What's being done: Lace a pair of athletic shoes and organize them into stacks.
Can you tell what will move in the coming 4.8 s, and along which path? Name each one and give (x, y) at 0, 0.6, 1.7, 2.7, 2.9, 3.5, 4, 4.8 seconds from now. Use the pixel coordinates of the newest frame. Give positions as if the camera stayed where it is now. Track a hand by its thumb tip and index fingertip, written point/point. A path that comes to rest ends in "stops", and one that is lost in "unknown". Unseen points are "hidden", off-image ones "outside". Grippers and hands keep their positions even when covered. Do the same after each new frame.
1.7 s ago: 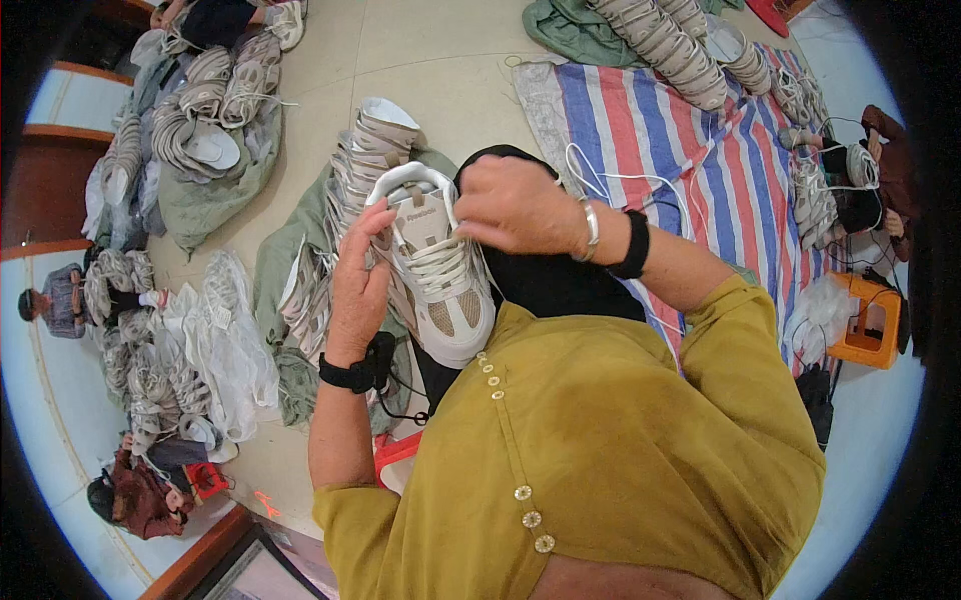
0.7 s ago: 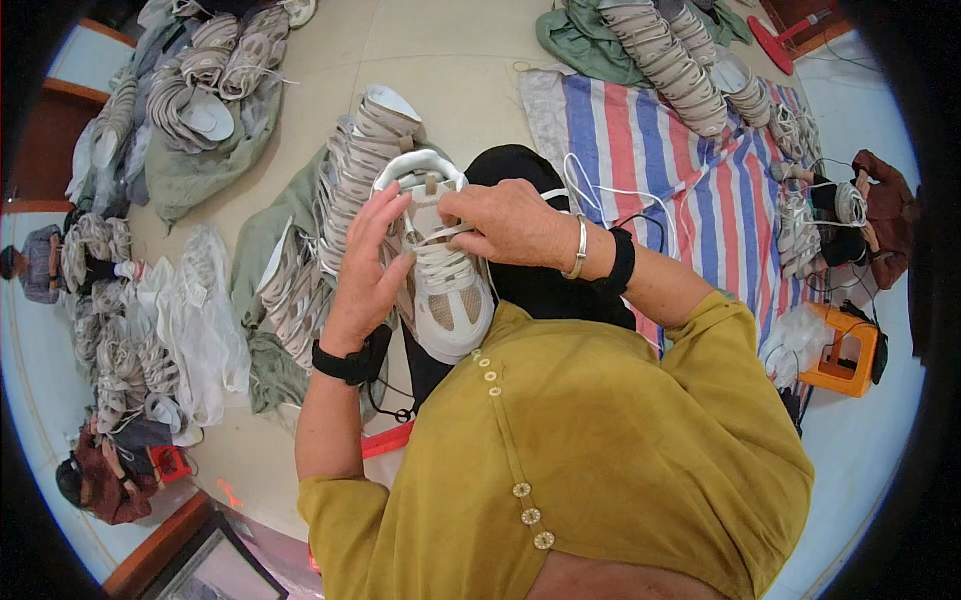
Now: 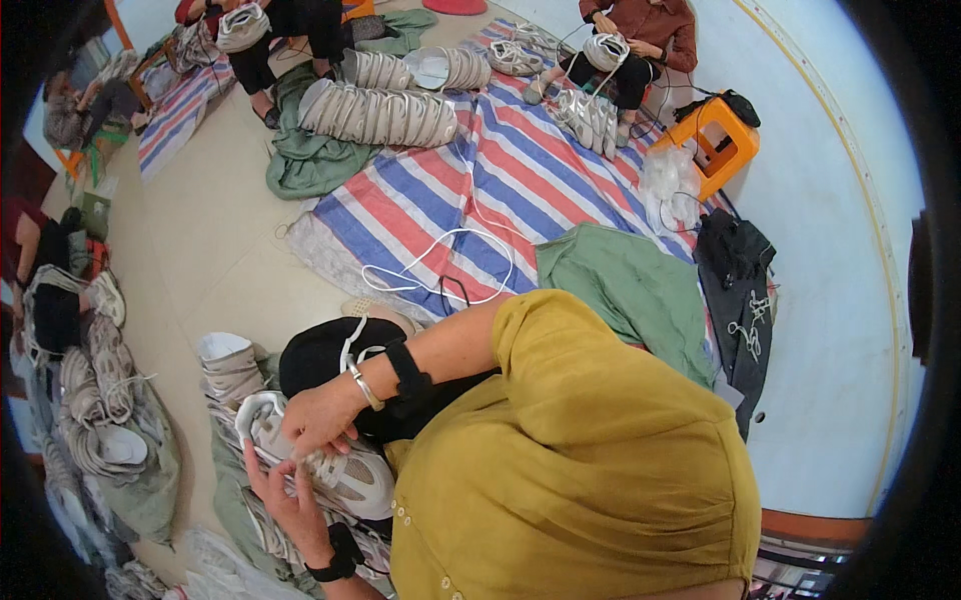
white shoelace: (317, 463) (317, 454) (292, 476) (315, 423) (311, 441) (313, 453) (314, 451) (313, 445)
left hand: (303, 470)/(295, 473) (308, 469)/(301, 473) outside (273, 580)/(267, 570) (246, 515)/(247, 504) (279, 474)/(281, 472) (285, 456)/(283, 452) (287, 457)/(287, 456)
right hand: (305, 455)/(324, 451) (321, 437)/(333, 424) (376, 184)/(358, 214) (403, 237)/(403, 239) (338, 325)/(336, 324) (340, 410)/(336, 409) (341, 418)/(337, 411) (339, 418)/(333, 415)

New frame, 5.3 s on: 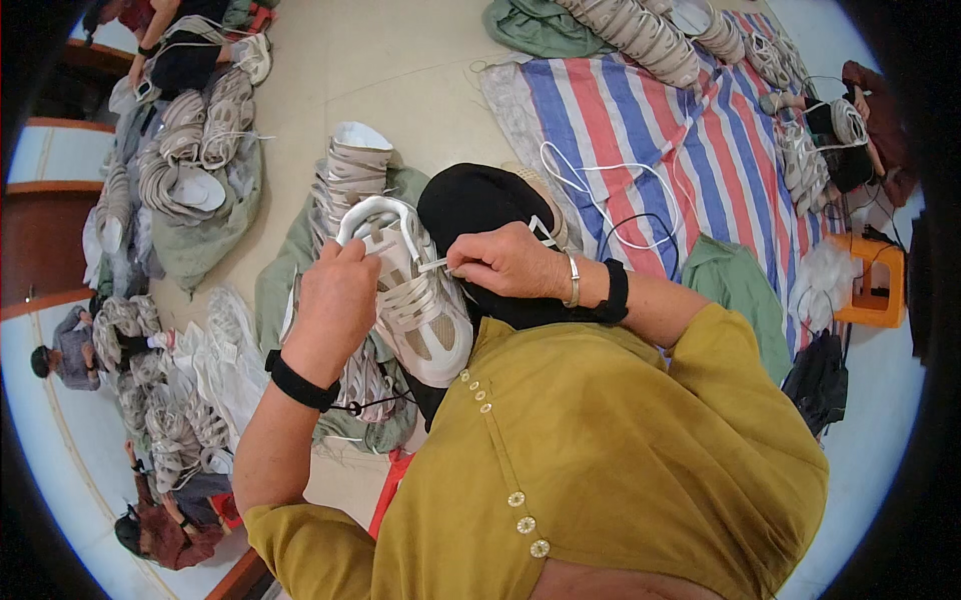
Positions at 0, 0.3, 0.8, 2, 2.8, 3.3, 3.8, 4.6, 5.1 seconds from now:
white shoelace: (416, 285) (418, 283) (418, 283) (429, 268) (420, 273) (412, 291) (395, 300) (418, 289) (414, 286)
left hand: (365, 282)/(367, 279) (373, 276)/(375, 277) (382, 279)/(391, 261) (399, 284)/(398, 268) (401, 285)/(406, 277) (520, 392)/(522, 384) (533, 397)/(537, 384) (387, 285)/(378, 281) (388, 292)/(376, 295)
right hand: (461, 271)/(458, 266) (460, 273)/(456, 266) (458, 274)/(455, 267) (453, 252)/(449, 249) (549, 266)/(548, 269) (574, 223)/(571, 225) (414, 232)/(410, 226) (442, 284)/(450, 276) (439, 285)/(448, 284)

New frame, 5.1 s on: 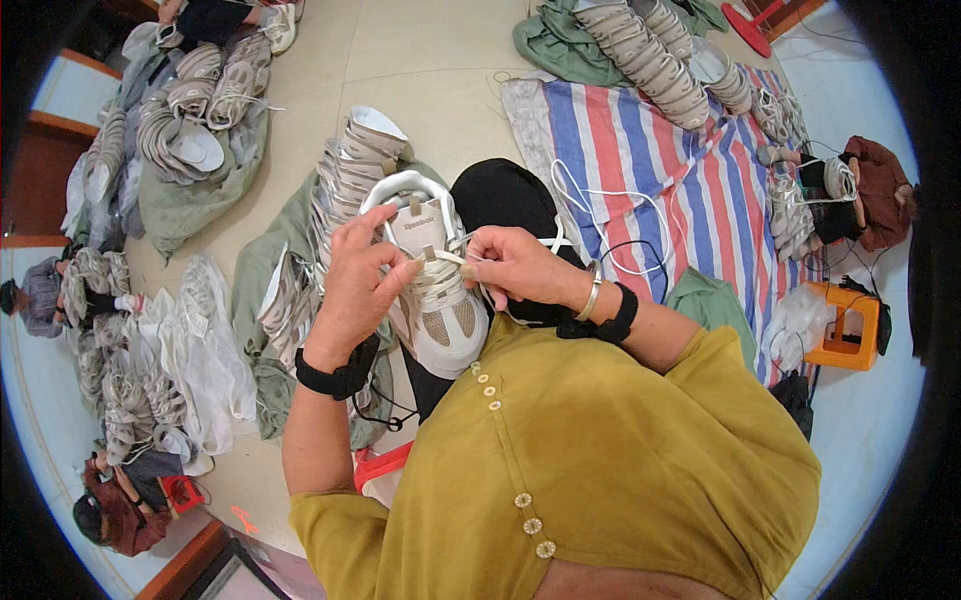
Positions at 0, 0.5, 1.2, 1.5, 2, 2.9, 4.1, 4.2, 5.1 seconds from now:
white and beige sneaker: (429, 276) (431, 276) (427, 286) (444, 282) (448, 275) (429, 253) (427, 279) stops
white shoelace: (440, 267) (454, 253) (454, 270) (490, 262) (503, 269) (470, 257) (419, 276) (416, 274) (432, 271)
left hand: (413, 268)/(397, 271) (396, 263)/(397, 265) (397, 281)/(403, 256) (439, 276)/(453, 254) (454, 282)/(454, 271) (474, 317)/(489, 292) (384, 259)/(384, 246) (385, 257)/(387, 241) (400, 259)/(398, 244)
right hand: (466, 270)/(473, 271) (630, 199)/(622, 200) (673, 285)/(674, 289) (651, 298)/(650, 304) (648, 300)/(647, 304) (455, 194)/(445, 189) (423, 252)/(432, 248) (417, 255)/(426, 253) (440, 251)/(441, 248)

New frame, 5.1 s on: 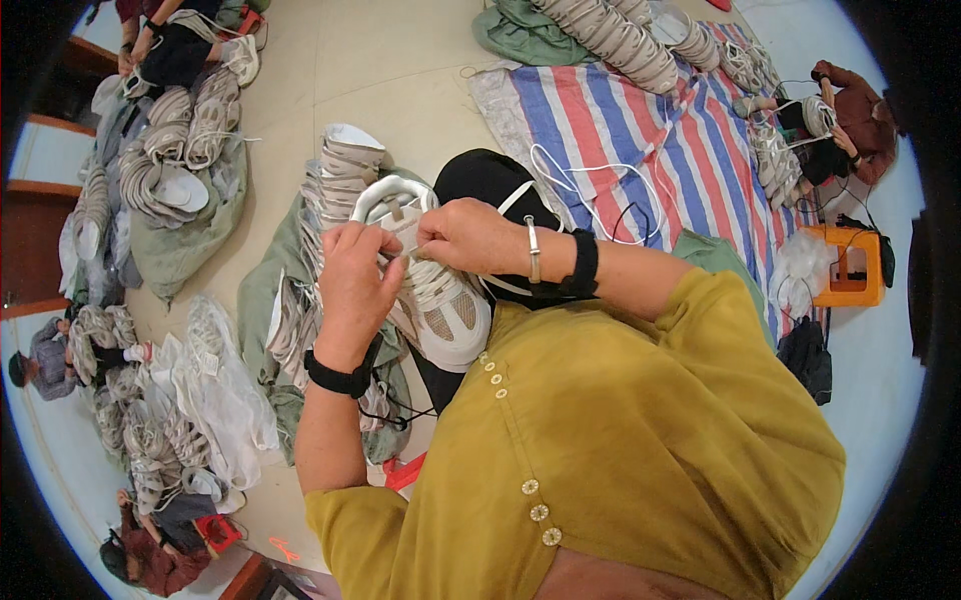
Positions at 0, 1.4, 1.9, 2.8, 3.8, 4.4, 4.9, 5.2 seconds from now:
left hand: (395, 263)/(390, 248) (385, 270)/(383, 261) (379, 264)/(380, 255) (382, 285)/(370, 266) (315, 289)/(336, 277) (176, 407)/(190, 409) (165, 478)/(168, 475) (178, 431)/(181, 423)
right hand: (433, 249)/(433, 246) (416, 255)/(422, 249) (424, 245)/(429, 240) (434, 259)/(450, 255) (466, 258)/(469, 255) (507, 216)/(510, 210) (551, 240)/(545, 250) (595, 201)/(598, 203)

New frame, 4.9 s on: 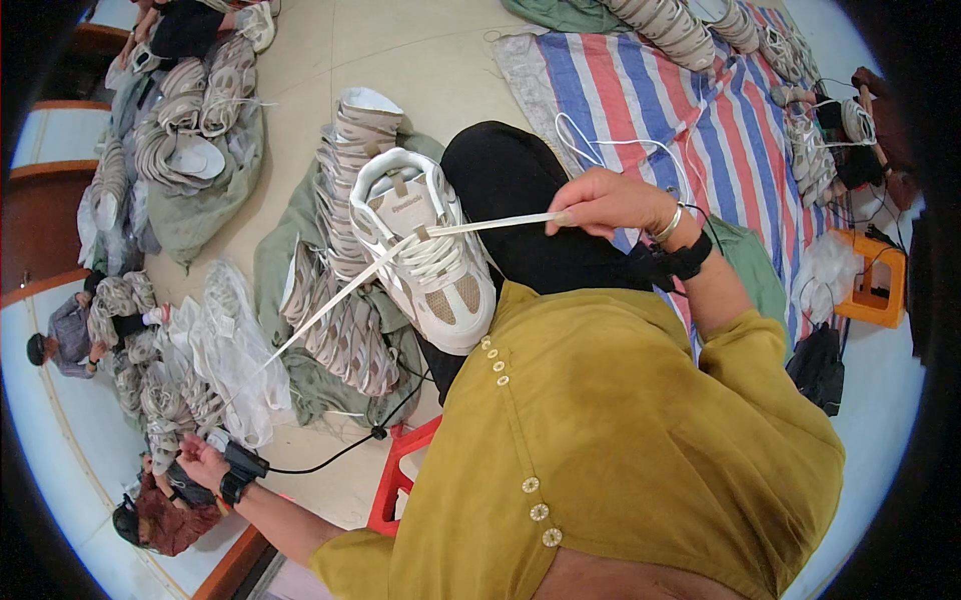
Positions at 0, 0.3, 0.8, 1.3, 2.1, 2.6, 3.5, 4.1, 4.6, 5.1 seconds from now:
left hand: (178, 447)/(181, 444) (190, 403)/(193, 395) (412, 256)/(389, 255) (375, 259)/(373, 243) (386, 257)/(388, 266) (380, 248)/(382, 268) (365, 250)/(366, 272) (366, 259)/(364, 280) (377, 249)/(382, 272) (381, 250)/(388, 273)
right hand: (561, 224)/(556, 233) (615, 180)/(617, 182) (653, 109)/(635, 99) (690, 98)/(680, 87) (546, 141)/(535, 132) (693, 192)/(686, 178) (440, 191)/(439, 188) (441, 207)/(442, 206) (463, 210)/(464, 208) (463, 208)/(465, 208)

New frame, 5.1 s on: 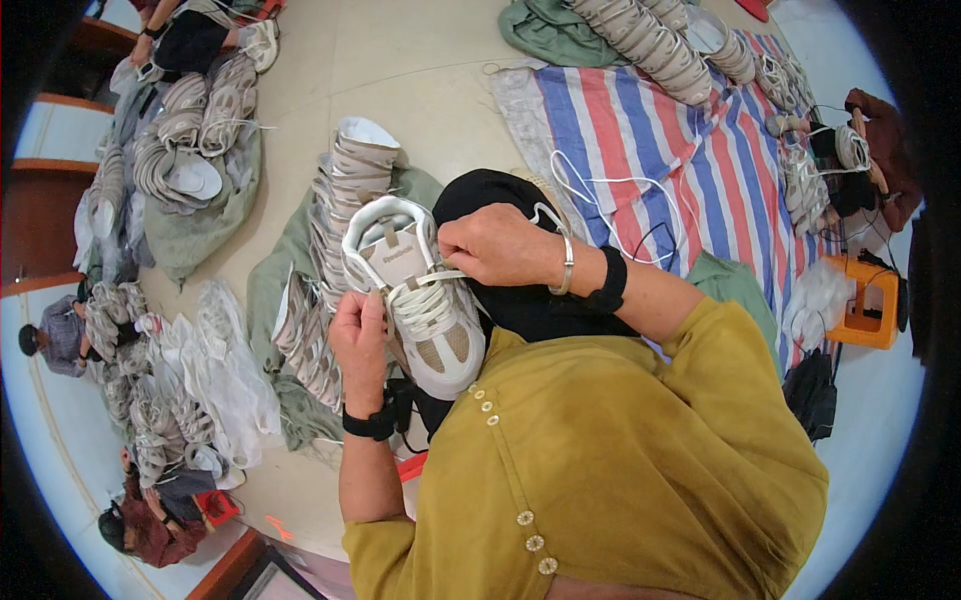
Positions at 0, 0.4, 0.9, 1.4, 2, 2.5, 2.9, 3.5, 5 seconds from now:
white shoelace: (420, 292) (422, 291) (420, 291) (419, 296) (423, 291) (438, 277) (461, 260) (470, 224) (438, 260)
left hand: (373, 294)/(380, 315) (372, 294)/(379, 314) (369, 295)/(379, 315) (377, 294)/(377, 266) (370, 301)/(370, 286) (398, 293)/(395, 272) (440, 289)/(424, 275) (456, 271)/(446, 265) (395, 310)/(377, 295)
right hand: (454, 256)/(457, 255) (455, 257)/(454, 253) (451, 258)/(449, 253) (442, 262)/(436, 259) (448, 262)/(448, 256) (400, 220)/(403, 221) (451, 214)/(464, 217) unknown

